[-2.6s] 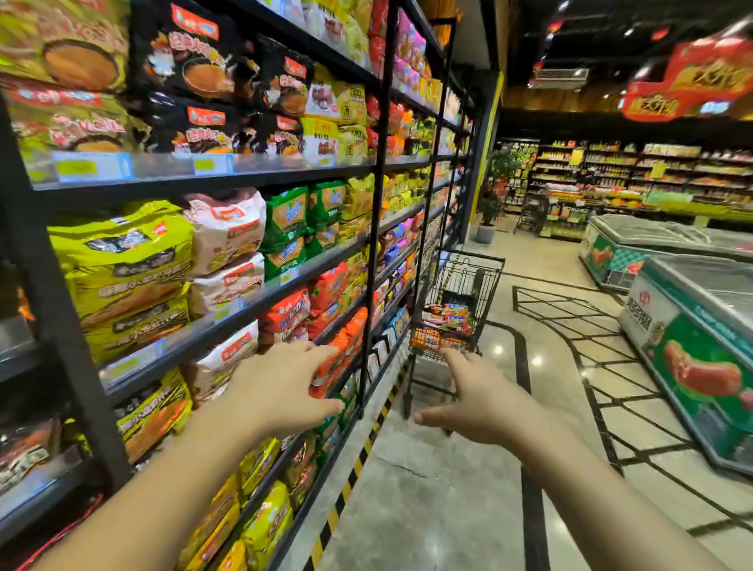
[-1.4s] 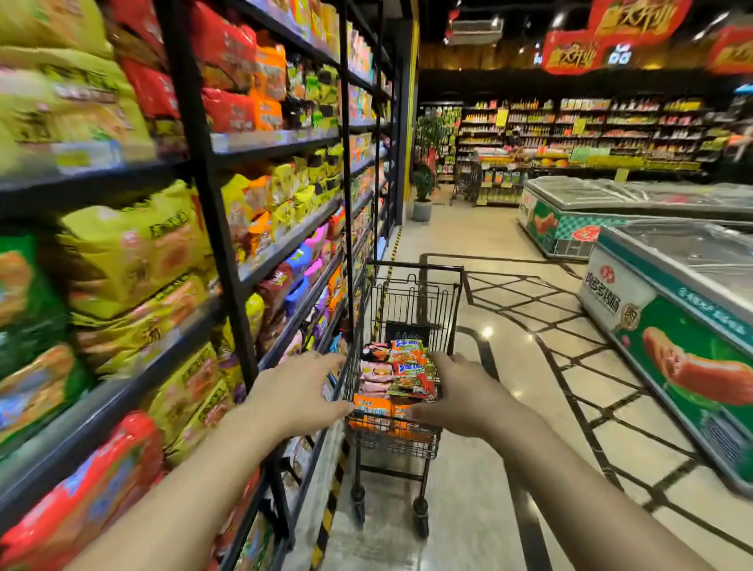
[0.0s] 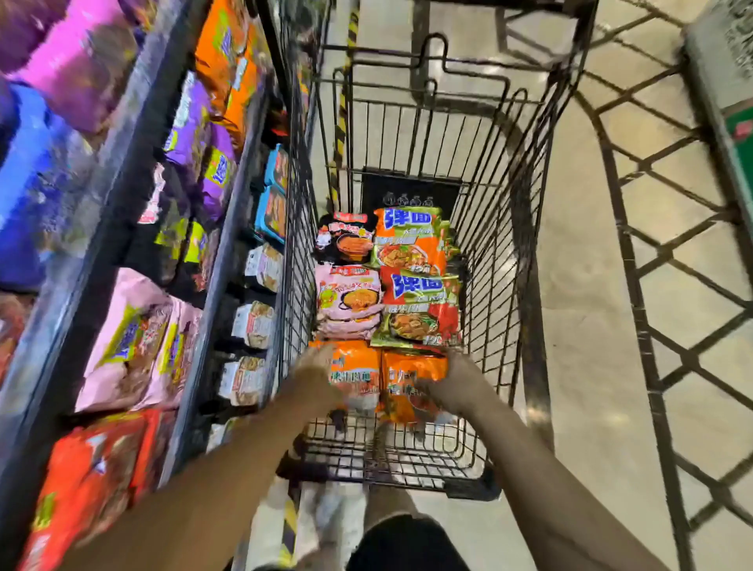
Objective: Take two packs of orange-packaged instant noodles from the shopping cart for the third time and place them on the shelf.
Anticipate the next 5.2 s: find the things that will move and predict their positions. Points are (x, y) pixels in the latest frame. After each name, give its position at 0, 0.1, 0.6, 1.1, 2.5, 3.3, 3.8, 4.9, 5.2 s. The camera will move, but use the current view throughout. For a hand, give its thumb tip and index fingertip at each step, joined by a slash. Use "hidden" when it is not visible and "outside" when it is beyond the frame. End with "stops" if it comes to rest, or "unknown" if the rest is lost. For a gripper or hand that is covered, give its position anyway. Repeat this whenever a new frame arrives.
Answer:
orange instant noodle pack: (349, 372) (349, 372) (347, 376) (351, 379) (343, 316) hidden hidden hidden hidden
orange instant noodle pack: (413, 384) (413, 384) (413, 388) (410, 387) (603, 332) hidden hidden hidden hidden
left hand: (370, 381)/(343, 348) (367, 387)/(346, 361) (371, 388)/(327, 366) (358, 400)/(330, 356) (293, 443)/(257, 258) unknown
right hand: (414, 384)/(433, 363) (416, 386)/(432, 378) (414, 407)/(436, 390) (419, 400)/(431, 385) (699, 397)/(735, 313) unknown

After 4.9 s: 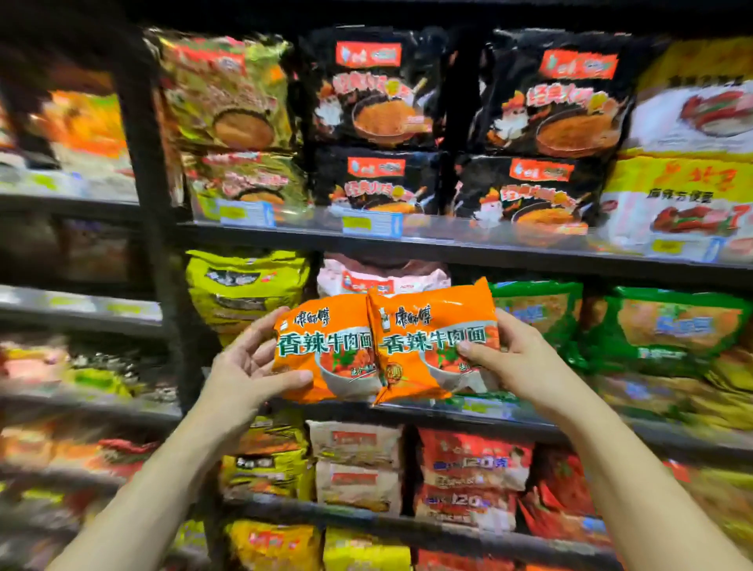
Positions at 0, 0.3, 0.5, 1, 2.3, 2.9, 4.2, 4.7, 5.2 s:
orange instant noodle pack: (329, 350) (186, 356) (86, 364) outside outside outside outside outside outside
orange instant noodle pack: (434, 343) (271, 329) (178, 324) outside outside outside outside outside outside
left hand: (301, 390)/(281, 316) (129, 398)/(105, 325) (10, 397)/outside outside outside outside outside outside outside
right hand: (450, 347)/(448, 326) (300, 330)/(297, 309) (210, 327)/(206, 307) outside outside outside outside outside outside

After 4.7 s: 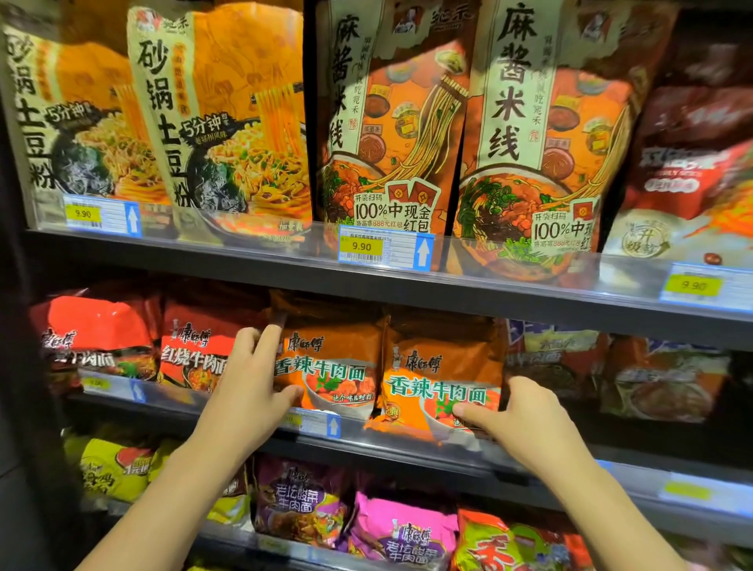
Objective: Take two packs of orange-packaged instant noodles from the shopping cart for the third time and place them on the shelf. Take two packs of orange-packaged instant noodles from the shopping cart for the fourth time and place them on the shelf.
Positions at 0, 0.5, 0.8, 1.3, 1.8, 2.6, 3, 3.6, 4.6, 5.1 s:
orange instant noodle pack: (328, 367) (351, 368) (322, 357) (322, 357) hidden hidden hidden hidden hidden hidden
left hand: (304, 388)/(286, 343) (359, 421)/(360, 334) (429, 476)/(443, 374) outside/(741, 507) unknown
right hand: (450, 403)/(487, 406) (454, 420)/(519, 373) (496, 474)/(567, 393) outside unknown

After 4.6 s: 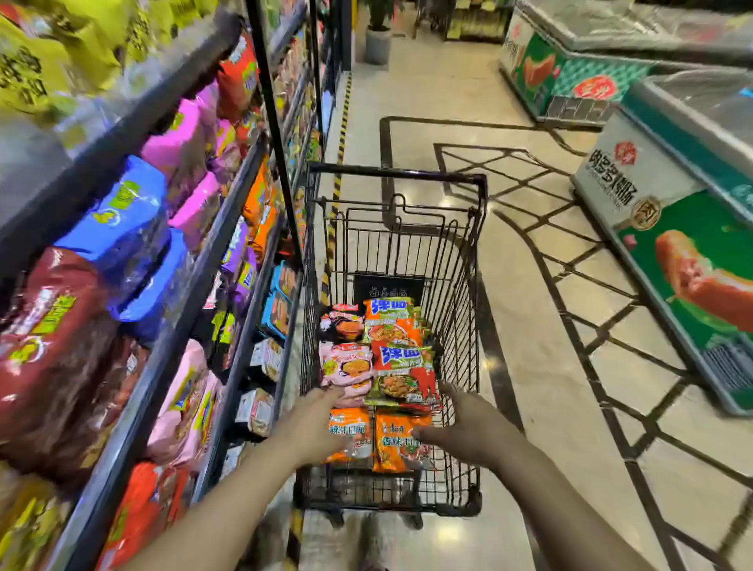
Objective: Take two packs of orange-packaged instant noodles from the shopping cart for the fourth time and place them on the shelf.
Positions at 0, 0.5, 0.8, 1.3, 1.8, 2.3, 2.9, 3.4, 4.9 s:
orange instant noodle pack: (347, 433) (347, 433) (346, 436) (345, 441) (358, 448) (357, 443) (350, 350) (349, 256) hidden
orange instant noodle pack: (401, 441) (401, 441) (404, 442) (401, 440) (409, 442) (406, 440) (436, 369) (592, 278) hidden
left hand: (356, 442)/(342, 383) (367, 442)/(347, 417) unknown
right hand: (409, 432)/(435, 381) (420, 426)/(429, 412) (398, 445)/(416, 450) (398, 450)/(418, 439) (408, 451)/(423, 438) (417, 449)/(421, 437) (453, 385)/(462, 355) (660, 319)/(667, 238) unknown

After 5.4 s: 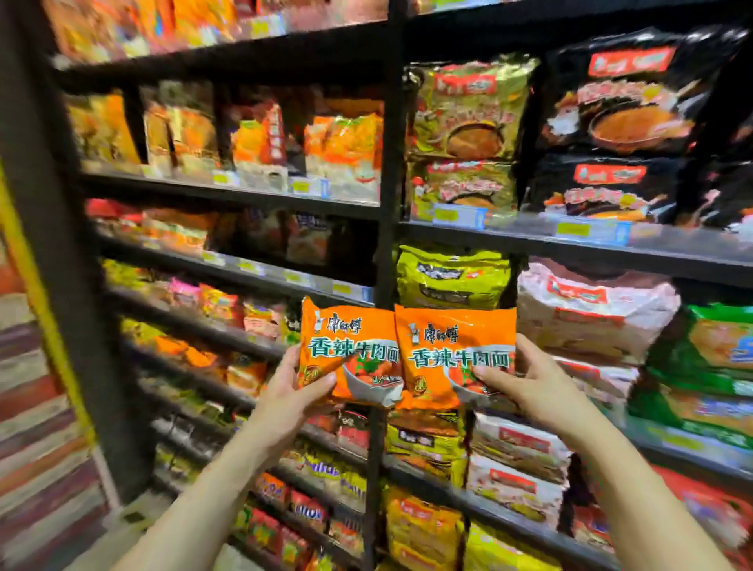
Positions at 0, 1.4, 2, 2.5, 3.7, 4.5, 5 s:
orange instant noodle pack: (351, 353) (96, 275) (117, 242) (146, 229) (149, 227) (153, 228) (145, 221)
orange instant noodle pack: (455, 357) (158, 255) (151, 229) (179, 222) stops
left hand: (336, 382)/(326, 348) (75, 282)/(68, 267) (92, 242)/(94, 231) (123, 229)/(128, 216) (121, 225)/(127, 212) (124, 228)/(130, 214) (123, 219)/(114, 196)
right hand: (478, 371)/(480, 345) (172, 260)/(178, 251) (156, 233)/(166, 225) (179, 224)/(194, 228) (170, 237)/(187, 218) (177, 236)/(175, 222) (149, 229)/(160, 213)

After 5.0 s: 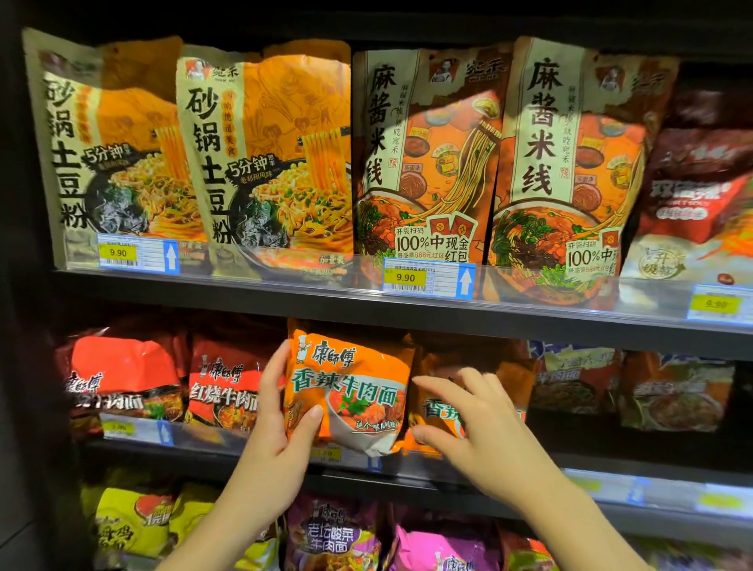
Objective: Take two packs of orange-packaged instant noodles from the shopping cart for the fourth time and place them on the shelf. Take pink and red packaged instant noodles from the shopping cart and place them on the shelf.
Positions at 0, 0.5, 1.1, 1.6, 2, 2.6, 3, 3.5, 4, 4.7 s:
orange instant noodle pack: (348, 392) (356, 386) (356, 394) (356, 399) (368, 401) (339, 392) (339, 392) hidden hidden hidden
left hand: (322, 408)/(300, 347) (345, 423)/(326, 352) (314, 423)/(317, 371) (329, 432)/(323, 364) (361, 444)/(359, 365) (439, 491)/(431, 382) outside/(657, 490) unknown
right hand: (413, 427)/(413, 373) (394, 424)/(426, 376) (382, 422)/(400, 363) (387, 425)/(393, 365) (411, 425)/(436, 355) (520, 502)/(544, 400) outside unknown

